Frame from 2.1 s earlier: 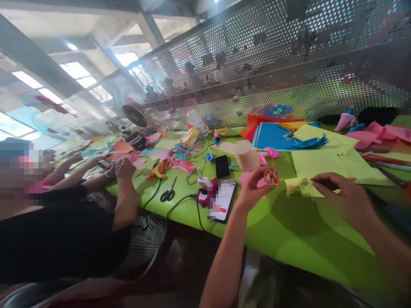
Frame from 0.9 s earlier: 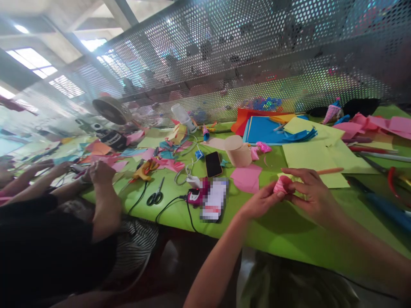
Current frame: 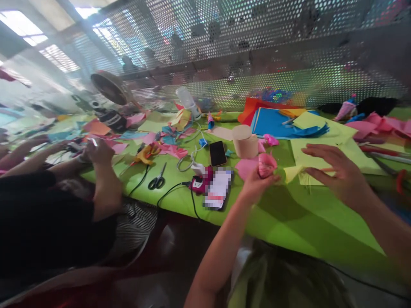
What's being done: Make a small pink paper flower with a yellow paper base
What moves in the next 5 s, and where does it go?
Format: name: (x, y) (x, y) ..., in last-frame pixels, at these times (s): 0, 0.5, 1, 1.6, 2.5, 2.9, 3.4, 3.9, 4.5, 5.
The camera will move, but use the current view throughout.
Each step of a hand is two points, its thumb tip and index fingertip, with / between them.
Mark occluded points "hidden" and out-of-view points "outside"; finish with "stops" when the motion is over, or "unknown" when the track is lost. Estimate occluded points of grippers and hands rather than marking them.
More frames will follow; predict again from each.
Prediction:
pink paper cone flower: (266, 165) (273, 166) (289, 168) (292, 168) (290, 169) (294, 171) (300, 175) (305, 174) (303, 179) (304, 179)
yellow paper cone: (294, 174) (291, 172) (307, 173) (313, 166) (310, 168) (328, 163) (317, 166) (320, 165) (318, 169) (319, 170)
left hand: (284, 176)/(275, 171) (288, 175)/(278, 170) (306, 181)/(296, 177) (313, 178)/(303, 172) (313, 179)/(299, 173) (313, 183)/(298, 173) (319, 188)/(304, 174) (307, 174)/(314, 178) (323, 194)/(312, 173) (323, 190)/(311, 177)
right hand: (306, 167)/(302, 151) (298, 168)/(293, 169) (305, 171)/(304, 165) (306, 172)/(304, 168) (304, 174)/(306, 172) (327, 165)/(330, 163) (312, 170)/(317, 170) (314, 168)/(320, 170) (309, 172)/(315, 175) (310, 170)/(313, 176)

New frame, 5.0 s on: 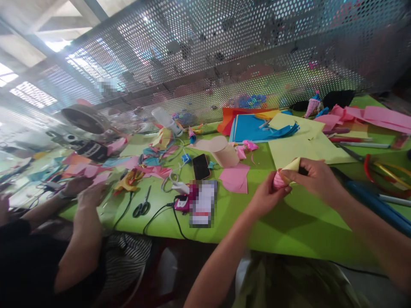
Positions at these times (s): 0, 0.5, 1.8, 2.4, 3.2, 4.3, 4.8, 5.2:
pink paper cone flower: (280, 180) (277, 179) (276, 180) (278, 184) (271, 178) (274, 185) (271, 181) (271, 180)
yellow paper cone: (291, 169) (286, 171) (282, 173) (281, 173) (277, 171) (276, 175) (273, 172) (277, 175)
left hand: (296, 189)/(288, 176) (291, 185)/(286, 178) (284, 179)/(283, 177) (281, 179)/(286, 178) (277, 175)/(279, 173) (275, 176)/(281, 174) (274, 175)/(280, 168) (276, 176)/(282, 171)
right hand: (281, 172)/(287, 175) (282, 175)/(284, 176) (285, 170)/(290, 160) (282, 181)/(292, 183) (284, 177)/(286, 176) (283, 180)/(285, 178) (277, 180)/(278, 180) (277, 186)/(288, 188)

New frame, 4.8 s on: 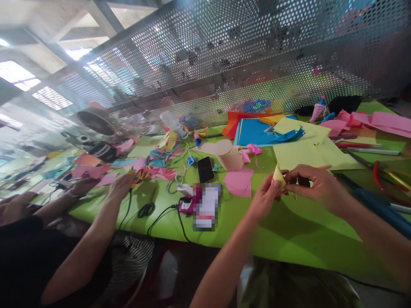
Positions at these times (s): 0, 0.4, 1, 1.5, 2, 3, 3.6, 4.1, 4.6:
yellow paper cone: (279, 176) (282, 180) (280, 176) (283, 181) (278, 177) (280, 171) (280, 175) (281, 174) (293, 183)
left hand: (280, 180)/(286, 173) (281, 181)/(288, 176) (281, 179)/(286, 170) (280, 179)/(288, 175) (276, 175)/(283, 169) (289, 188)/(281, 173) (291, 193)/(280, 175) (298, 195)/(282, 180) (291, 188)/(277, 181)
right hand: (283, 185)/(284, 185) (283, 191)/(294, 193) (283, 185)/(285, 187) (284, 190)/(295, 192) (283, 186)/(286, 184) (280, 184)/(283, 182) (285, 185)/(283, 188) (285, 182)/(290, 185) (295, 180)/(292, 174)

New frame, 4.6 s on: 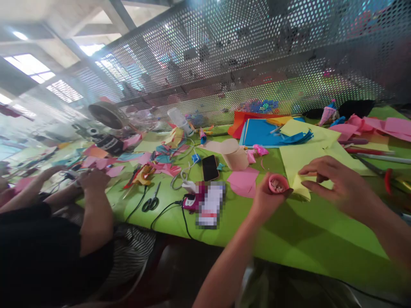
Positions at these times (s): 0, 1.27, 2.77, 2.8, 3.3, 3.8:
pink paper cone flower: (278, 184) (281, 189) (283, 189) (283, 189) (286, 184) (288, 179)
yellow paper cone: (302, 186) hidden (295, 201) stops
left hand: (298, 191)/(283, 183) (304, 203)/(286, 190) (305, 204)/(285, 190) (306, 204)/(286, 190) (305, 200)/(291, 184) (292, 184)/(292, 183)
right hand: (303, 184)/(299, 177) (290, 201)/(281, 192) (293, 199)/(287, 196) (293, 198)/(287, 196) (293, 189)/(294, 192) (295, 187)/(295, 188)

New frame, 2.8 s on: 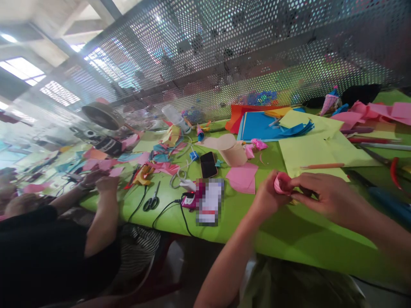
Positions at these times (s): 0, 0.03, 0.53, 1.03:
pink paper cone flower: (282, 184) (282, 184) (286, 179) (287, 174)
left hand: (306, 199)/(285, 185) (306, 199)/(285, 185) (305, 195)/(291, 178) (292, 179)/(292, 177)
right hand: (293, 194)/(287, 191) (292, 193)/(287, 191) (293, 184)/(294, 186) (294, 182)/(294, 183)

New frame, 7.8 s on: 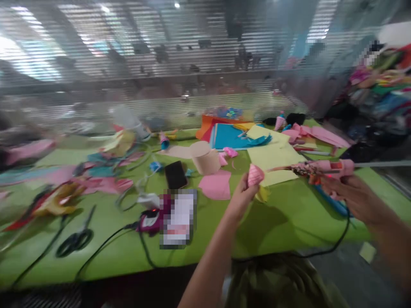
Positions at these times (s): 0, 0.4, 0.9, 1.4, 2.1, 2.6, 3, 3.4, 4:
pink paper cone flower: (255, 175) (255, 176) (255, 178) (260, 179) (264, 181) stops
pink hot glue gun: hidden (405, 178) (381, 188) hidden hidden hidden hidden hidden hidden
left hand: (262, 184)/(258, 174) (263, 186)/(257, 176) (265, 189)/(258, 178) (267, 192)/(264, 179) (270, 197)/(269, 180) (270, 197)/(270, 182) (270, 200)/(270, 183) stops

